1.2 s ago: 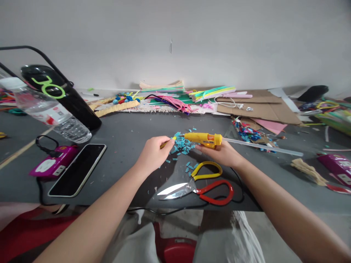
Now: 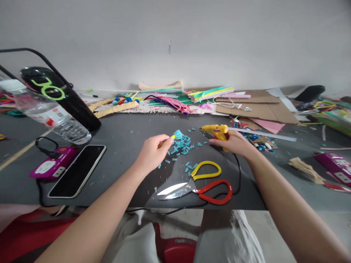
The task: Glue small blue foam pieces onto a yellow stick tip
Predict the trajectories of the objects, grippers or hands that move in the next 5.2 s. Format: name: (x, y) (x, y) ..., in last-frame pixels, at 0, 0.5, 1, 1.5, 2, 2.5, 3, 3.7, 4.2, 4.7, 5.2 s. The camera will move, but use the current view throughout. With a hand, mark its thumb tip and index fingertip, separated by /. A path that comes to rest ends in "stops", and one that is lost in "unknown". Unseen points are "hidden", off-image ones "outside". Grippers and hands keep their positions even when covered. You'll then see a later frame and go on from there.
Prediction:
yellow stick with blue foam tip: (174, 137) (171, 132) (168, 132) (169, 132) (168, 132) (168, 131) (168, 130) (167, 130) (172, 132) (175, 133) (172, 132)
left hand: (174, 140)/(172, 149) (169, 135)/(169, 142) (167, 135)/(167, 142) (167, 135)/(168, 142) (167, 135)/(168, 142) (167, 134)/(169, 141) (167, 134)/(168, 141) (166, 134)/(168, 140) (172, 136)/(173, 144) (176, 137)/(174, 148) (175, 136)/(173, 149)
right hand: (210, 141)/(220, 142) (220, 151)/(234, 154) (181, 138)/(183, 146) (178, 144)/(177, 145) (183, 137)/(181, 137) (190, 138)/(185, 137) (186, 139)/(183, 138) (180, 139)/(181, 141) (184, 144)/(184, 141) (176, 145)/(179, 143) (177, 145)/(178, 145)

